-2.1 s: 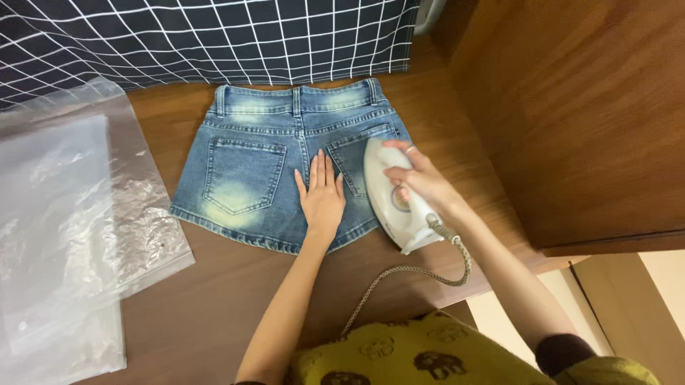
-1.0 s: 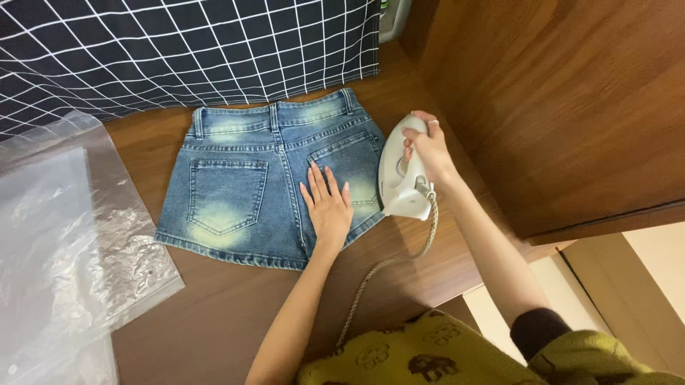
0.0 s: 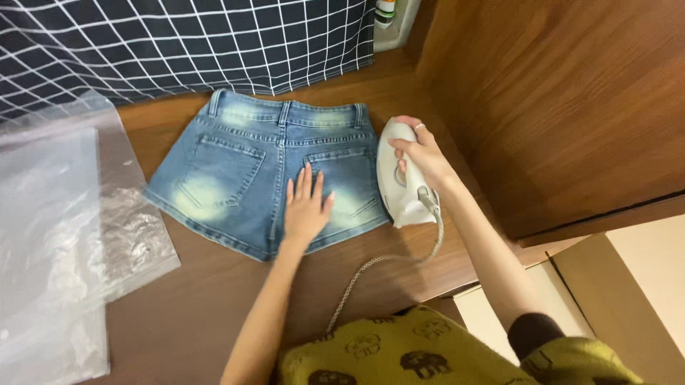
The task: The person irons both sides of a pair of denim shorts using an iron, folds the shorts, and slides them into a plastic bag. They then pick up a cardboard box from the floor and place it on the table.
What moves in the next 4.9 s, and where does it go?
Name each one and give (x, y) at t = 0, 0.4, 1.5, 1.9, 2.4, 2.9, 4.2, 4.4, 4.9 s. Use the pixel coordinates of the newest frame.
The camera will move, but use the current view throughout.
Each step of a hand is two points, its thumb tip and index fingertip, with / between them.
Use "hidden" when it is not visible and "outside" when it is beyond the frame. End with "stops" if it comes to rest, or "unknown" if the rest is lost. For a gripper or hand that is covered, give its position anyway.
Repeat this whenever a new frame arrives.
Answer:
white corded iron: (405, 174) (381, 194) (369, 153) (372, 172) (346, 181) (340, 159) (340, 149) (330, 139) (339, 173)
left hand: (334, 196)/(322, 174) (333, 169)/(327, 152) (335, 170)/(331, 152) (334, 171)/(330, 155) (304, 165)/(300, 149) (304, 158)/(298, 142) (311, 170)/(304, 152) (311, 172)/(304, 153) (284, 156)/(274, 139)
right hand: (392, 141)/(397, 122) (368, 167)/(371, 145) (361, 123)/(364, 104) (361, 145)/(366, 120) (332, 151)/(337, 131) (325, 131)/(326, 109) (322, 123)/(320, 101) (314, 106)/(315, 86) (320, 151)/(314, 127)

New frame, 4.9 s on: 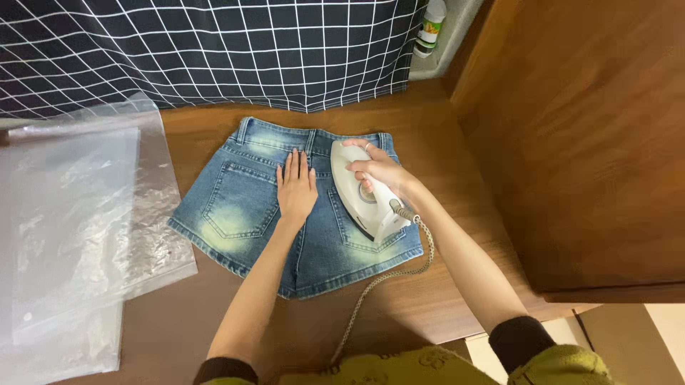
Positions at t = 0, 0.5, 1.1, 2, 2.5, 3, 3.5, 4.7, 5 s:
white corded iron: (366, 192) (354, 175) (346, 168) (327, 191) (258, 219) (305, 205) (312, 165) (283, 198) (276, 181)
left hand: (313, 170)/(304, 153) (313, 171)/(305, 154) (312, 168)/(304, 153) (324, 160)/(335, 174) (273, 208)/(270, 200) (314, 189)/(311, 195) (330, 148)/(321, 154) (297, 186)/(290, 205) (284, 159)/(283, 182)
right hand: (349, 169)/(346, 144) (335, 149)/(334, 125) (327, 143)/(326, 121) (308, 144)/(340, 128) (321, 188)/(321, 166) (335, 208)/(334, 183) (335, 203)/(336, 181) (325, 197)/(329, 171) (324, 200)/(319, 180)

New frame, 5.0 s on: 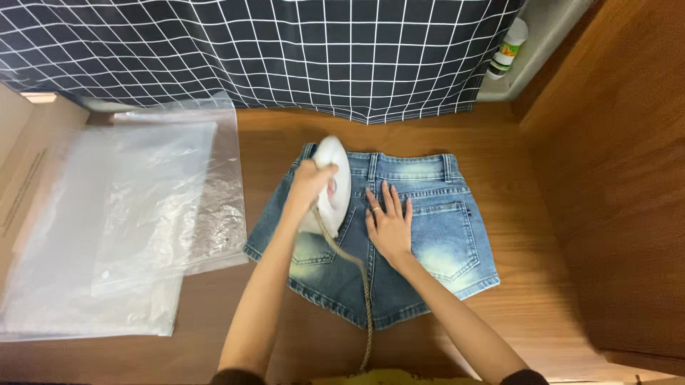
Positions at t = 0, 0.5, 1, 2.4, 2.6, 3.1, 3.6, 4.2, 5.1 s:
white corded iron: (327, 187) (307, 213) (327, 175) (349, 223) (350, 221) (340, 223) (339, 239) (304, 250) (318, 224)
left hand: (338, 167)/(334, 189) (318, 195)/(310, 205) (336, 151)/(331, 163) (363, 202)/(357, 223) (368, 197)/(360, 213) (347, 215)/(344, 216) (352, 223)/(347, 226) (319, 238)/(313, 251) (325, 217)/(322, 224)
right hand: (369, 212)/(367, 192) (368, 214)/(367, 193) (364, 222)/(361, 200) (387, 196)/(391, 173) (385, 200)/(388, 176) (382, 208)/(384, 189) (369, 216)/(364, 196) (350, 228)/(351, 210) (388, 212)/(382, 195)

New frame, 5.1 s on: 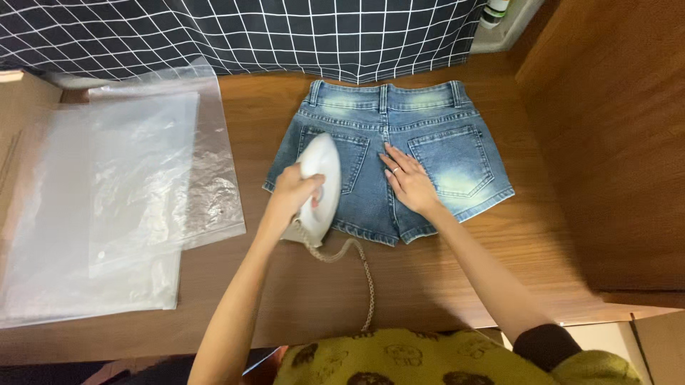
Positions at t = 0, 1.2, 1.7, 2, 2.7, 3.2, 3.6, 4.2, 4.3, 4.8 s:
white corded iron: (315, 189) (280, 194) (289, 193) (355, 184) (285, 193) (356, 198) (297, 208) (294, 195) (318, 182) (346, 165)
left hand: (321, 181)/(319, 189) (285, 179)/(283, 188) (310, 171)/(298, 181) (372, 163)/(365, 174) (294, 177)/(288, 188) (374, 178)/(366, 200) (305, 187)/(301, 198) (312, 169)/(299, 175) (342, 159)/(325, 166) (361, 142)/(354, 154)
right hand: (386, 173)/(379, 156) (371, 176)/(376, 156) (379, 189)/(378, 171) (387, 176)/(386, 158) (377, 163)/(374, 146) (386, 158)/(379, 147) (387, 157)/(378, 145) (389, 169)/(379, 155) (389, 177)/(379, 163) (373, 165)/(377, 143)

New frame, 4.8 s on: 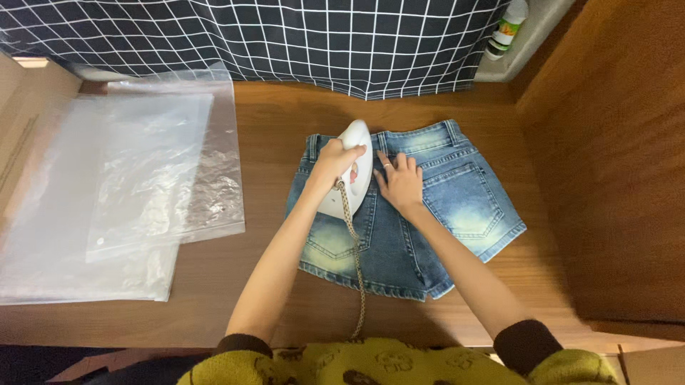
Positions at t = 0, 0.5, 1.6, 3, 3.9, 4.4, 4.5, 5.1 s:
white corded iron: (349, 171) (310, 177) (299, 182) (503, 188) (535, 172) (532, 177) (535, 183) (535, 183)
blue denim shorts: (398, 210) (398, 210) (398, 210) (350, 177) (340, 163) (338, 164) (336, 167) (343, 188)
left hand: (365, 150)/(358, 162) (327, 155)/(316, 163) (318, 157)/(307, 168) (385, 185)/(363, 152) (362, 169)/(347, 141) (358, 170)/(346, 150) (356, 175)/(348, 152) (345, 184)/(347, 165)
right hand: (375, 175)/(380, 155) (376, 172)/(379, 154) (374, 168)/(378, 151) (529, 181)/(515, 202) (554, 188)/(535, 196) (516, 203)/(551, 211) (484, 194)/(505, 195) (411, 197)/(421, 184)

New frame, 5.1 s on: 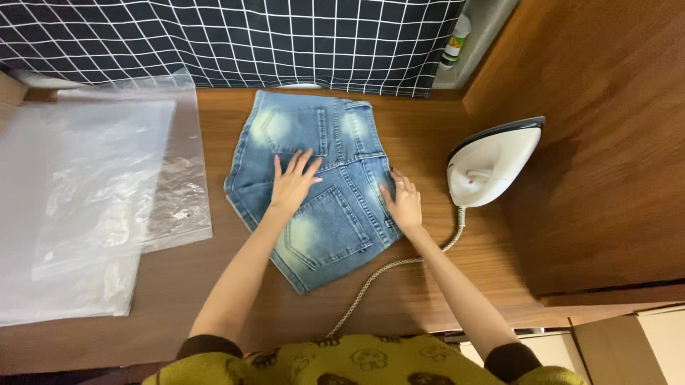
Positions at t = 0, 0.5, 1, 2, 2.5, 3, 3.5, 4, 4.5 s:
blue denim shorts: (316, 184) (315, 181) (312, 186) (310, 193) (310, 189) (316, 170) stops
left hand: (319, 178)/(319, 159) (255, 182)/(223, 170) (257, 179)/(242, 174) (241, 129)/(234, 128) (267, 190)/(250, 188) (256, 175)/(242, 173) (271, 198)/(266, 206) (270, 194)/(258, 201) (264, 206)/(260, 215)
right hand: (382, 188)/(390, 175) (365, 167)/(378, 160) (356, 173)/(366, 168) (382, 150)/(384, 156) (378, 185)/(392, 172) (384, 178)/(396, 171) (383, 190)/(394, 199) (382, 189)/(389, 194) (380, 194)/(390, 199)

